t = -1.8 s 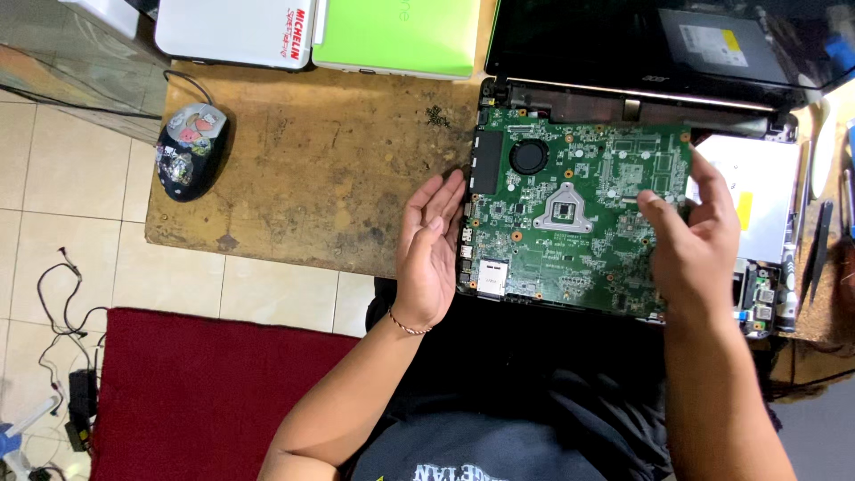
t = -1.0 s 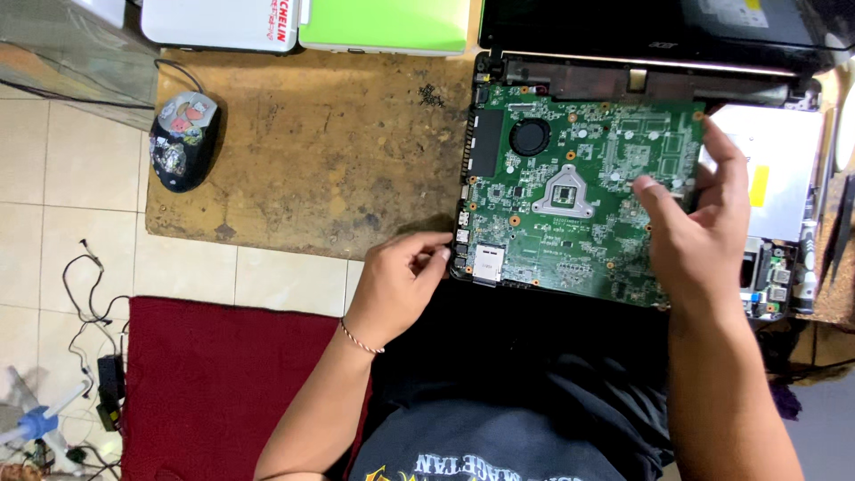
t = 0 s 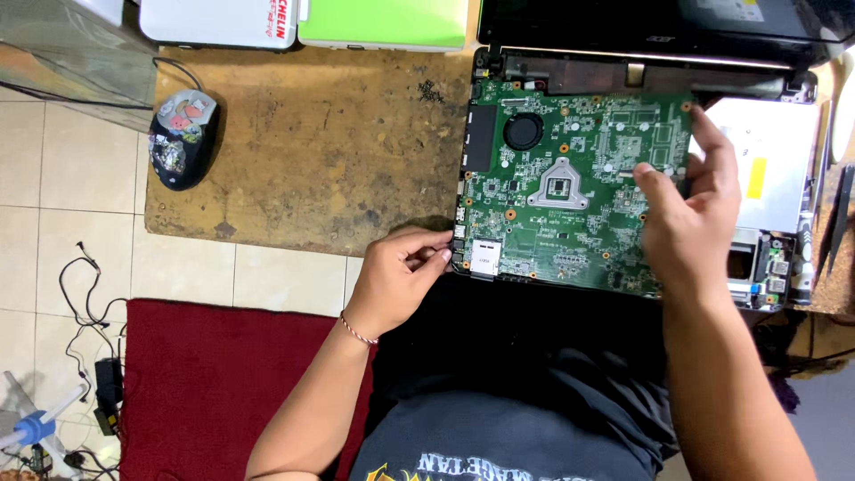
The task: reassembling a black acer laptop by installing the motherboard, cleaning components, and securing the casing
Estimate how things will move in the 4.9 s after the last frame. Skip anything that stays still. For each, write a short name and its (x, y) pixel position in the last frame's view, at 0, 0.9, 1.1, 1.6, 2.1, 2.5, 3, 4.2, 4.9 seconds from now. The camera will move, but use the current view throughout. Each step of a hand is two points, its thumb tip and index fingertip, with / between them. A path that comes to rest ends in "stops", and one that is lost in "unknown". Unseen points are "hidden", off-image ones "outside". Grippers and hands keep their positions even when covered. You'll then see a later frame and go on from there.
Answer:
green laptop motherboard: (574, 190) (561, 195) (564, 191) (566, 188) (558, 191) (554, 192) stops
black tweezers: (838, 220) (838, 220) (838, 220) (838, 220) (838, 220) (838, 220) (838, 220) (841, 207) (748, 142)
left hand: (447, 253)/(455, 235) (460, 247)/(451, 226) (512, 230)/(509, 187) (568, 243)/(564, 167) (575, 239)/(590, 160) (576, 237)/(592, 161) (583, 240)/(593, 160) (610, 182)/(621, 175) (608, 192)/(622, 171)
right hand: (644, 167)/(690, 111) (587, 181)/(642, 135) (592, 185)/(632, 146) (599, 212)/(614, 169) (750, 192)/(803, 161) (748, 171)/(824, 135) (745, 185)/(796, 150) (833, 234)/(848, 231) (715, 151)/(734, 143)

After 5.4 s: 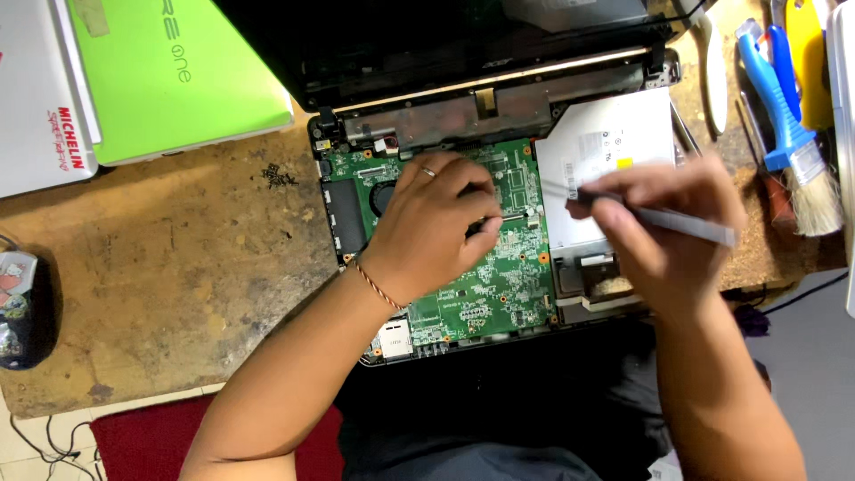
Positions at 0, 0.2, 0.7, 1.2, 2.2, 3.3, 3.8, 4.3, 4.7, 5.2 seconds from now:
black tweezers: (641, 214) (564, 302) (562, 308) (564, 306) (569, 311) (559, 311) (554, 314) stops
left hand: (493, 220)/(488, 221) (498, 223)/(488, 218) (495, 215)/(493, 217) (494, 216)/(494, 218) (495, 219)/(494, 219) (495, 217)/(494, 219) (494, 216)/(493, 218) (479, 209)/(492, 217) (490, 225)/(493, 220) (491, 216)/(493, 216)
right hand: (598, 209)/(632, 195) (543, 288)/(551, 282) (537, 265)/(538, 274) (538, 264)/(539, 273) (545, 268)/(540, 276) (537, 261)/(532, 270) (526, 263)/(524, 268) (522, 259)/(523, 265) stops

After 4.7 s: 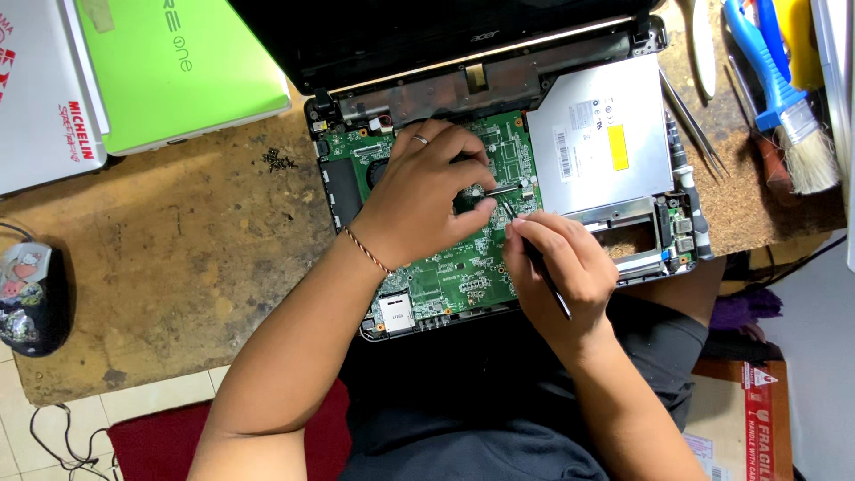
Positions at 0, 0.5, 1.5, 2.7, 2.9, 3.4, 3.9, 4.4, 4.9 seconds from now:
black tweezers: (537, 262) (538, 261) (745, 70) (729, 77) stops
blue-handled paintbrush: (782, 96) (782, 96) (782, 96) outside (748, 192) (578, 230) (609, 163) (560, 269) outside
left hand: (483, 197)/(485, 192) (483, 189)/(485, 188) (490, 194)/(487, 190) (480, 193)/(485, 190) (478, 194)/(483, 191) (453, 179)/(494, 144) (447, 179)/(489, 127) (461, 179)/(493, 149) (487, 202)/(497, 169)
right hand: (514, 223)/(512, 229) (511, 223)/(514, 225) (716, 99)/(733, 81) (849, 87)/outside (685, 202)/(694, 201) (556, 255)/(556, 246) (587, 176)/(584, 174) (554, 291)/(543, 280) outside

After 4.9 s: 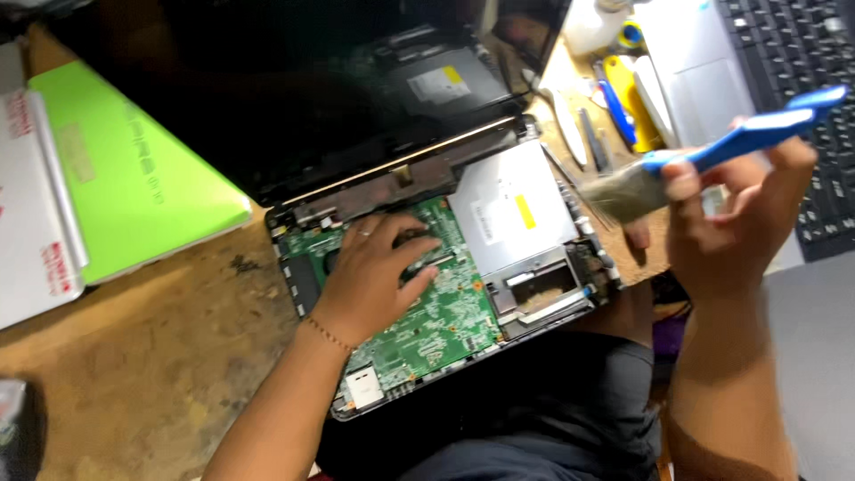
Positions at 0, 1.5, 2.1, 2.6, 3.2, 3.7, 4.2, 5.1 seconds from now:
black tweezers: (593, 139) (593, 139) (593, 139) (593, 139) (593, 139) (593, 139) (611, 127) (539, 313)
silver metal tweezers: (561, 171) (593, 255) (530, 311) (608, 123) (566, 88) hidden hidden hidden
blue-handled paintbrush: (695, 160) (636, 168) stops
left hand: (433, 272)/(436, 243) (432, 268)/(433, 261) (427, 273)/(452, 265) (428, 280)/(454, 267) (427, 280)/(453, 267) (429, 280)/(453, 267) (427, 279)/(453, 266) (432, 281)/(462, 256)
right hand: (672, 165)/(737, 139) (570, 273)/(577, 244) (482, 284)/(495, 297) (617, 139)/(619, 138) (570, 104)/(577, 92) (605, 162)/(632, 154) (615, 101)/(628, 108) (506, 295)/(522, 288)

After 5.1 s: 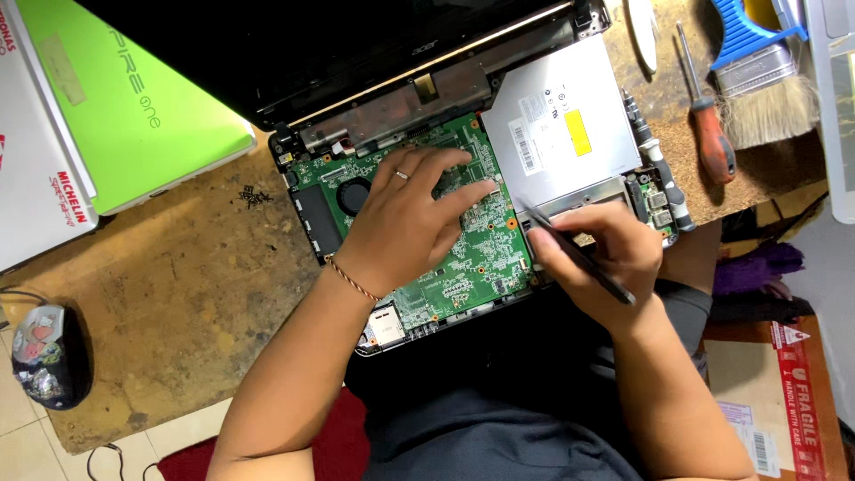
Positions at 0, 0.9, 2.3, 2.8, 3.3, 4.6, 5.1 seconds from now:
black tweezers: (577, 254) (542, 261) (537, 272) (534, 268) (544, 262) (539, 257) (684, 261)
left hand: (452, 214)/(487, 186) (454, 212)/(482, 180) (452, 213)/(482, 180) (451, 211)/(482, 181) (454, 211)/(483, 179) (473, 208)/(484, 180) (474, 209)/(484, 183)
right hand: (538, 232)/(559, 224) (514, 233)/(524, 236) (516, 232)/(524, 242) (509, 229)/(518, 239) (514, 230)/(531, 241) (512, 228)/(528, 236) (628, 219)/(640, 218)

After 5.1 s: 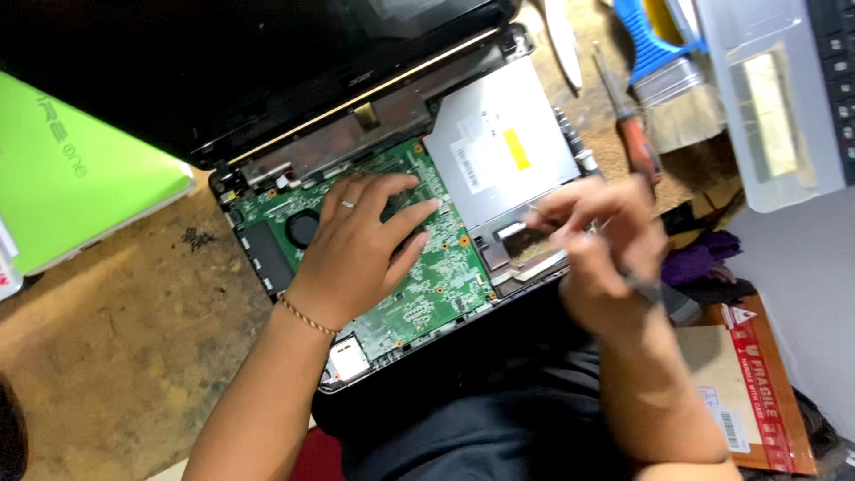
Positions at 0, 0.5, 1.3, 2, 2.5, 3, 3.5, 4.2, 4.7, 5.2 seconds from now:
black tweezers: (617, 267) (548, 30) (544, 56) (541, 82) stops
white toothbrush: (564, 43) (564, 43) outside (464, 224) (464, 214) (460, 224) (468, 205) (452, 174) (502, 226) (477, 214)
left hand: (424, 232)/(431, 206) (420, 238)/(429, 209) (417, 239)/(425, 210) (416, 238)/(421, 212) (417, 242)/(418, 200) (419, 242)/(417, 193) stops
right hand: (564, 231)/(575, 228) (540, 49)/(545, 53) outside (538, 212)/(516, 200) (529, 200)/(509, 192) (526, 217)/(511, 204) (530, 193)/(524, 190) (513, 179)/(522, 175) (574, 222)/(571, 212) (542, 211)/(527, 193)

